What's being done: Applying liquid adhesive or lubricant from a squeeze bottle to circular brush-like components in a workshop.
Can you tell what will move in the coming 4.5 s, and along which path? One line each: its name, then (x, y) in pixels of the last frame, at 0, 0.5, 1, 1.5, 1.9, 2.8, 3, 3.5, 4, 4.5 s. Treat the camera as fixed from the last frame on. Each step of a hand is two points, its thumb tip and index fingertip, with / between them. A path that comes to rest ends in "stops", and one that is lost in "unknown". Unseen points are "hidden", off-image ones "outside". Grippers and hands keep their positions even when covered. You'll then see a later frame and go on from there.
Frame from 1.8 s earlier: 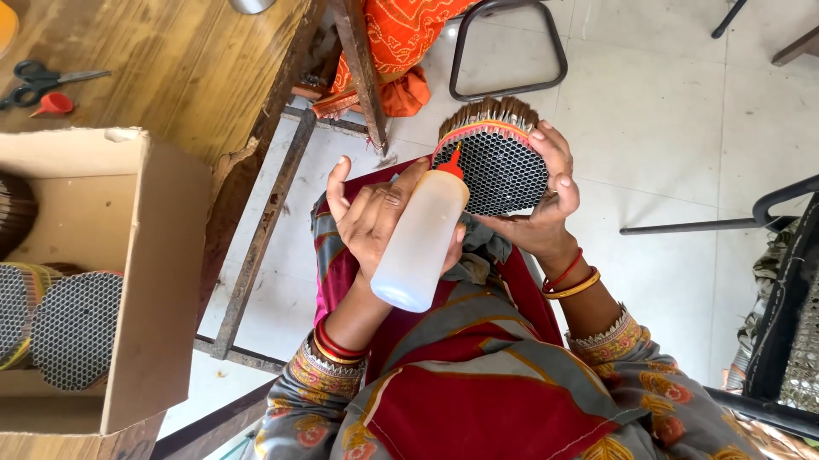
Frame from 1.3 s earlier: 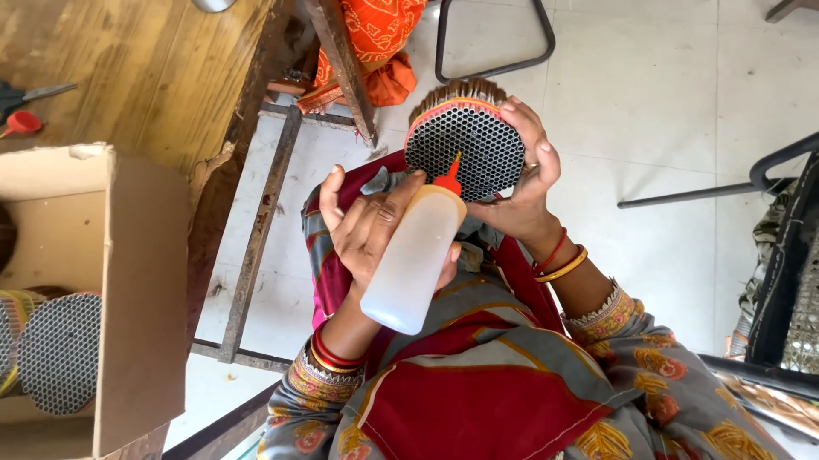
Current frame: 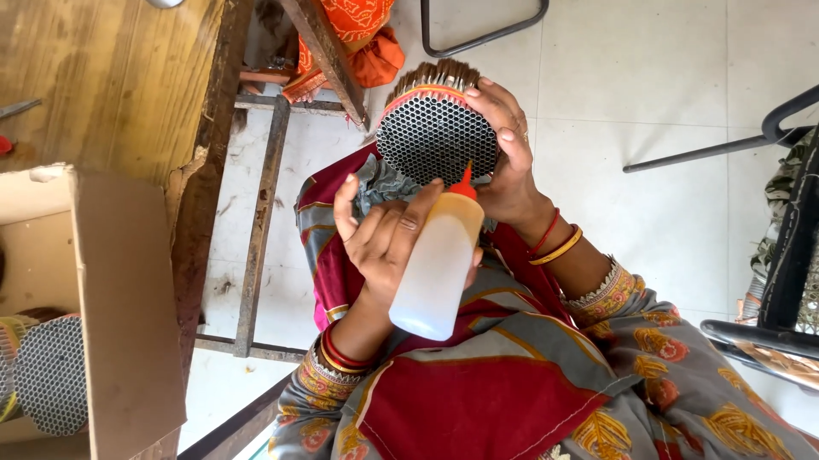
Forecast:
translucent squeeze bottle with red nozzle: (438, 261) (423, 243) (402, 253) (400, 259) (404, 266) (446, 264) (447, 259) (402, 280) (428, 267) (403, 273)
round bristle bundle with red and yellow bands: (436, 128) (432, 132) (455, 108) (460, 113) (464, 104) (444, 117) (444, 117) (462, 105) (461, 106) (467, 103)
left hand: (480, 241)/(433, 183) (464, 221)/(418, 169) (447, 236)/(415, 189) (444, 246)/(406, 190) (447, 253)/(417, 204) (486, 243)/(442, 192) (488, 237)/(445, 189) (444, 264)/(421, 239) (467, 248)/(429, 196) (443, 250)/(403, 202)
right hand: (426, 175)/(501, 128) (419, 182)/(492, 134) (428, 165)/(547, 84) (430, 175)/(549, 95) (436, 169)/(558, 83) (425, 172)/(517, 123) (427, 175)/(516, 122) (432, 165)/(554, 96) (427, 160)/(555, 106) (434, 164)/(569, 100)

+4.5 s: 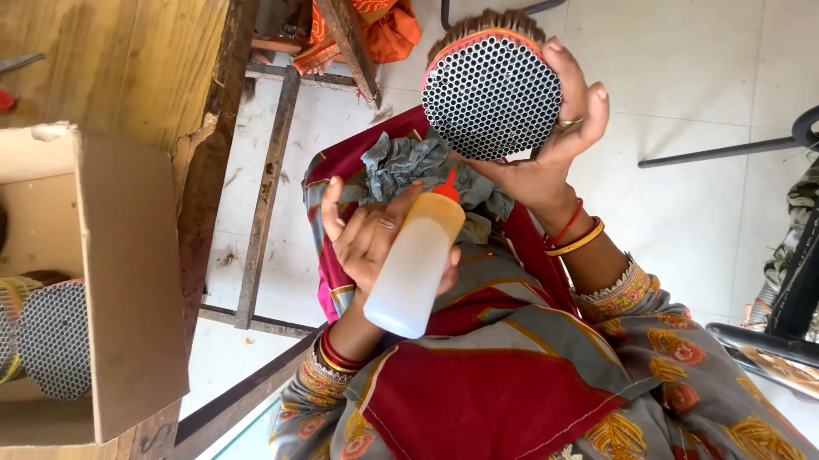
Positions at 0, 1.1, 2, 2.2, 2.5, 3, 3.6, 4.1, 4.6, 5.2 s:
translucent squeeze bottle with red nozzle: (416, 261) (398, 234) (381, 244) (385, 230) (381, 226) (381, 241) (379, 236) (381, 225) (295, 224) (301, 212)
round bristle bundle with red and yellow bands: (490, 89) (476, 110) (474, 117) (472, 121) (468, 123) (464, 126) (458, 133) (458, 135) (477, 116) (481, 109)
left hand: (457, 239)/(419, 188) (433, 211)/(387, 171) (420, 213)/(379, 179) (420, 201)/(380, 175) (418, 200)/(367, 159) (421, 214)/(372, 165) (420, 207)/(377, 175) (418, 193)/(366, 149) (306, 219)/(314, 171) (289, 212)/(339, 172)
right hand: (451, 152)/(598, 90) (445, 160)/(564, 117) (438, 168)/(559, 123) (439, 170)/(553, 129) (440, 180)/(551, 134) (436, 181)/(546, 138) (432, 189)/(536, 147) (434, 194)/(536, 142) (447, 182)/(579, 99) (449, 173)/(583, 89)

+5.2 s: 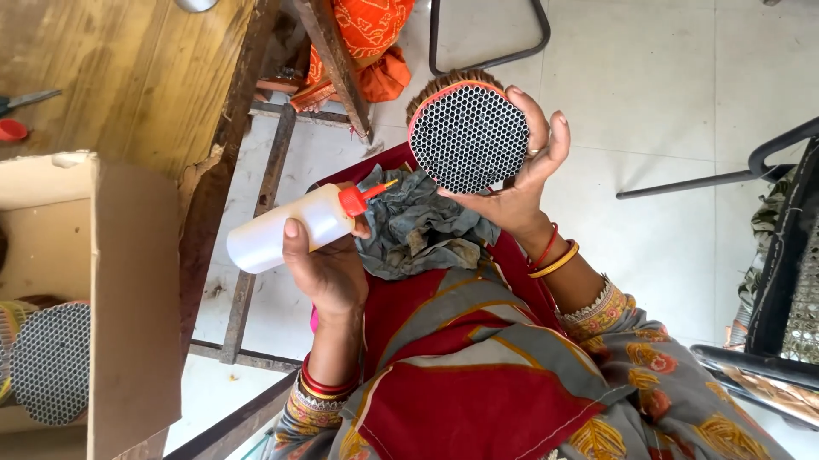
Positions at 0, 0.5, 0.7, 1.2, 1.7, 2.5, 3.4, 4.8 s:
translucent squeeze bottle with red nozzle: (297, 226) (327, 235) (342, 242) (391, 248) (427, 235) (429, 239) (374, 255) (416, 258)
round bristle bundle with red and yellow bands: (467, 133) (466, 133) (465, 133) (459, 135) (445, 144) (442, 152) (469, 124) outside
left hand: (286, 226)/(333, 189) (342, 234)/(354, 190) (368, 240)/(371, 188) (435, 238)/(418, 199) (467, 218)/(422, 167) (467, 218)/(423, 168) (417, 251)/(401, 198) (419, 265)/(442, 254)
right hand: (438, 192)/(558, 116) (440, 191)/(557, 115) (437, 193)/(556, 116) (434, 193)/(541, 124) (427, 191)/(508, 151) (427, 202)/(501, 158) (439, 180)/(559, 106) (433, 66)/outside

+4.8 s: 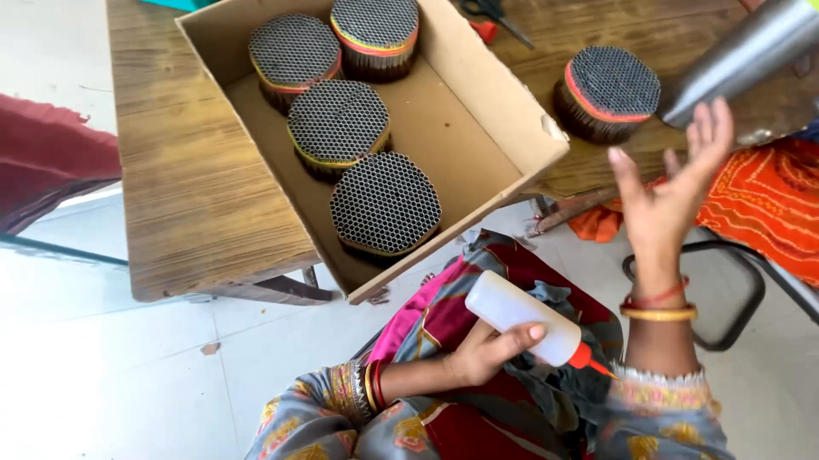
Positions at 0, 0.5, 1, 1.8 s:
translucent squeeze bottle with red nozzle: (529, 321) (388, 161) (419, 215) (414, 158)
crumpled grey rag: (563, 377) (476, 192) (481, 219) (447, 199)
left hand: (537, 331)/(550, 327) (383, 155)/(427, 163) (429, 212)/(447, 216) (405, 150)/(435, 157)
right hand: (611, 161)/(716, 115) (493, 173)/(501, 165) (487, 197)/(478, 189) (456, 172)/(450, 158)

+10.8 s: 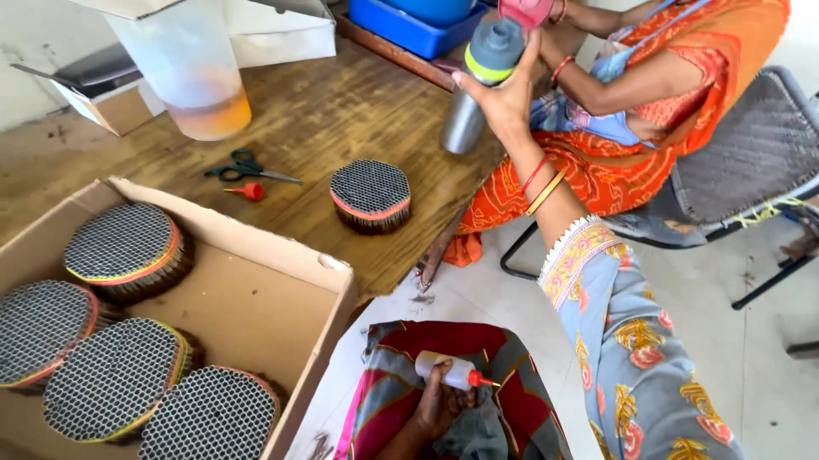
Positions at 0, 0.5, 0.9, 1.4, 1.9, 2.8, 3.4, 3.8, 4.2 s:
translucent squeeze bottle with red nozzle: (448, 371) (450, 357) (445, 357) (398, 356) (376, 356) (395, 344) (428, 379) (461, 421) (470, 424)
round bristle bundle with pink and green bands: (212, 417) (212, 417) (212, 417) (149, 416) (323, 396) (477, 377) (490, 374) stops
steel water bottle with grey and green lid: (480, 87) (472, 141) (472, 141) hidden hidden hidden hidden hidden hidden
left hand: (444, 361)/(468, 376) (452, 348)/(472, 369) (448, 349)/(468, 368) (400, 349)/(425, 360) (363, 354)/(395, 348) (372, 342)/(414, 333) (441, 389)/(450, 359) (492, 429)/(483, 394) (498, 431)/(492, 397)
right hand: (454, 76)/(533, 21) (510, 69)/(524, 60) unknown

